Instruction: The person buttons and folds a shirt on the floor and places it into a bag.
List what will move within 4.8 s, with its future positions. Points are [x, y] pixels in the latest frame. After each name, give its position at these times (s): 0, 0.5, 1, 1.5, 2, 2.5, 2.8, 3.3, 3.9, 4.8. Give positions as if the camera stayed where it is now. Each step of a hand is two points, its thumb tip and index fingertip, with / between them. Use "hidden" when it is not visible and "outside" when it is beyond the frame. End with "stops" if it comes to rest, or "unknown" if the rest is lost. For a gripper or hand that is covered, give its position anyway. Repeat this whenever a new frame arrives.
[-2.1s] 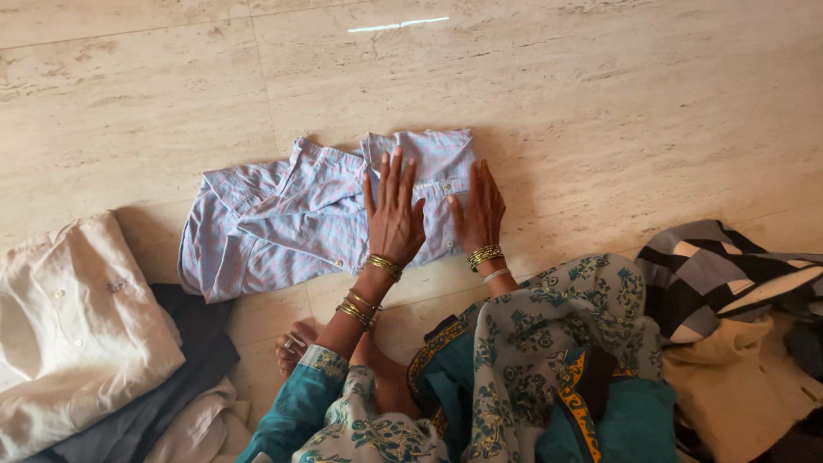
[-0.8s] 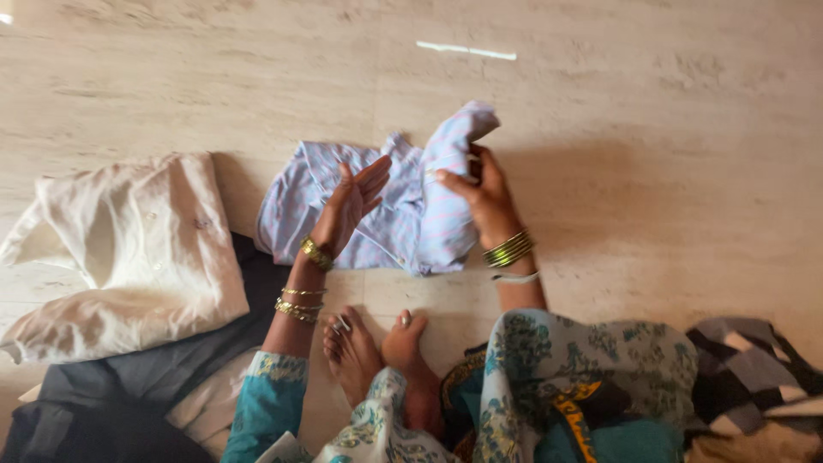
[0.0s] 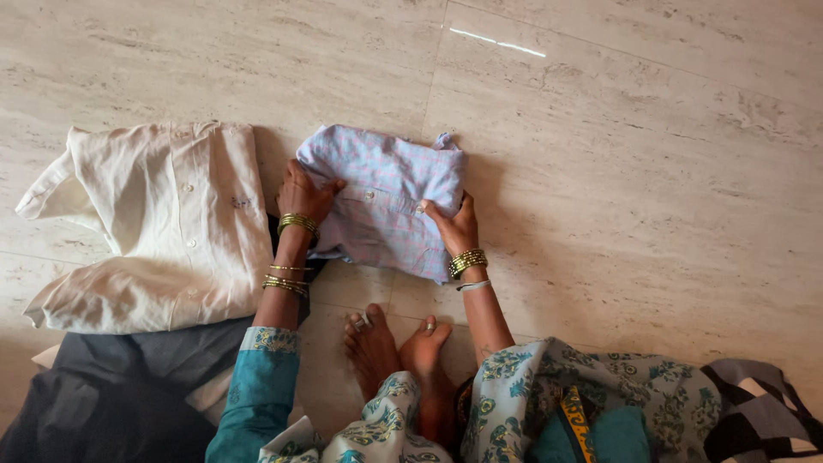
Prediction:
light blue checked shirt: [379, 199] [531, 204] [534, 203] [517, 205] [511, 193] [505, 217] [516, 217] [504, 213] [505, 213] [501, 231]
left hand: [343, 184]/[297, 164] [506, 203]/[484, 167] [476, 187]/[492, 189] [476, 191]/[456, 148] [472, 226]/[437, 202] [471, 247]/[454, 245] [491, 191]/[466, 171] [456, 168]/[455, 160] [466, 158]/[457, 156] outside
right hand: [428, 204]/[452, 193] [555, 216]/[555, 183] [508, 198]/[552, 171] [532, 268]/[528, 270] [575, 216]/[595, 201] [552, 259]/[560, 244] [592, 212]/[591, 212] [586, 195]/[581, 187] [587, 195]/[585, 191] [620, 205]/[616, 195]

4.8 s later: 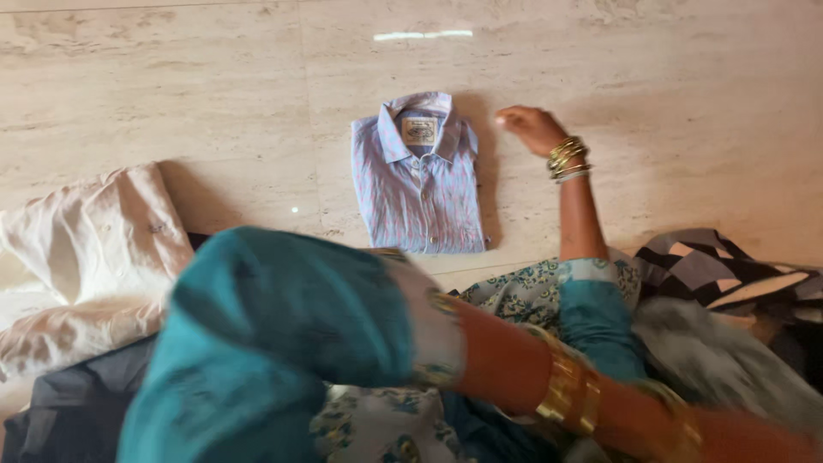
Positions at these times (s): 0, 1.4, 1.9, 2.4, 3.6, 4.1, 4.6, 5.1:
left hand: [588, 425]/[579, 338] [411, 190]/[383, 158] [410, 188]/[384, 156] [414, 156]/[380, 125] [414, 179]/[387, 152] stops
right hand: [500, 121]/[500, 116] [448, 165]/[464, 145] [436, 153]/[455, 126] [426, 181]/[443, 160] [429, 174]/[443, 151] [423, 191]/[435, 161] stops

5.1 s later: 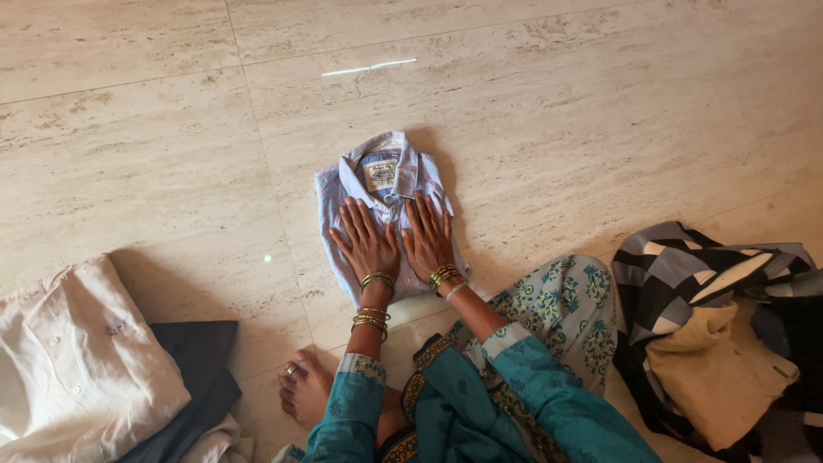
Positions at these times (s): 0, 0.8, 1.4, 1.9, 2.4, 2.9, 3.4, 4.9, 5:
left hand: [390, 223]/[356, 201] [386, 220]/[346, 201] [392, 218]/[362, 198] [379, 195]/[349, 167] [388, 233]/[356, 208] [386, 234]/[355, 208] [382, 234]/[351, 209] [376, 233]/[337, 210] [376, 234]/[336, 212]
right hand: [404, 232]/[410, 200] [402, 230]/[409, 199] [398, 226]/[407, 195] [399, 226]/[408, 193] [391, 222]/[403, 191] [378, 188]/[404, 163] [382, 198]/[401, 175] [393, 216]/[408, 182] [396, 219]/[410, 185]

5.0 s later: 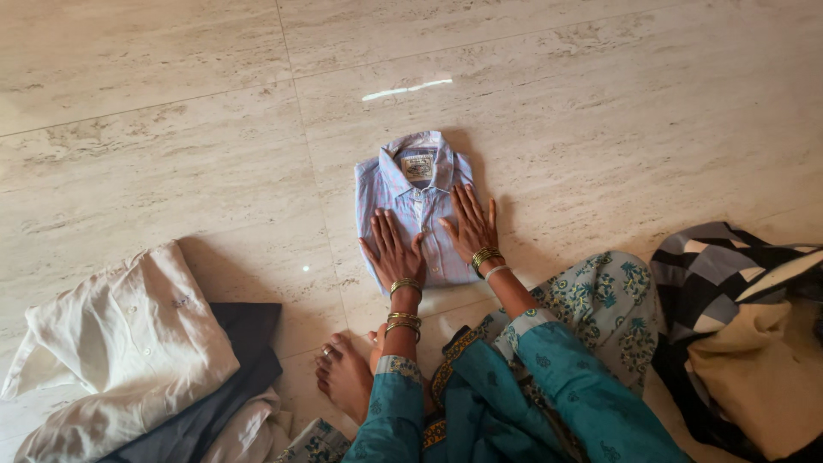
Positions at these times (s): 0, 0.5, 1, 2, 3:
light blue checked shirt: [419, 215] [419, 215] [432, 204] [446, 209] [798, 336]
left hand: [420, 232]/[385, 212] [415, 239]/[377, 219] [406, 237]/[359, 223] [425, 202]/[405, 187] [699, 292]/[738, 277]
right hand: [441, 221]/[455, 189] [460, 227]/[477, 195] [473, 232]/[494, 214] [460, 202]/[475, 190] [766, 356]/outside

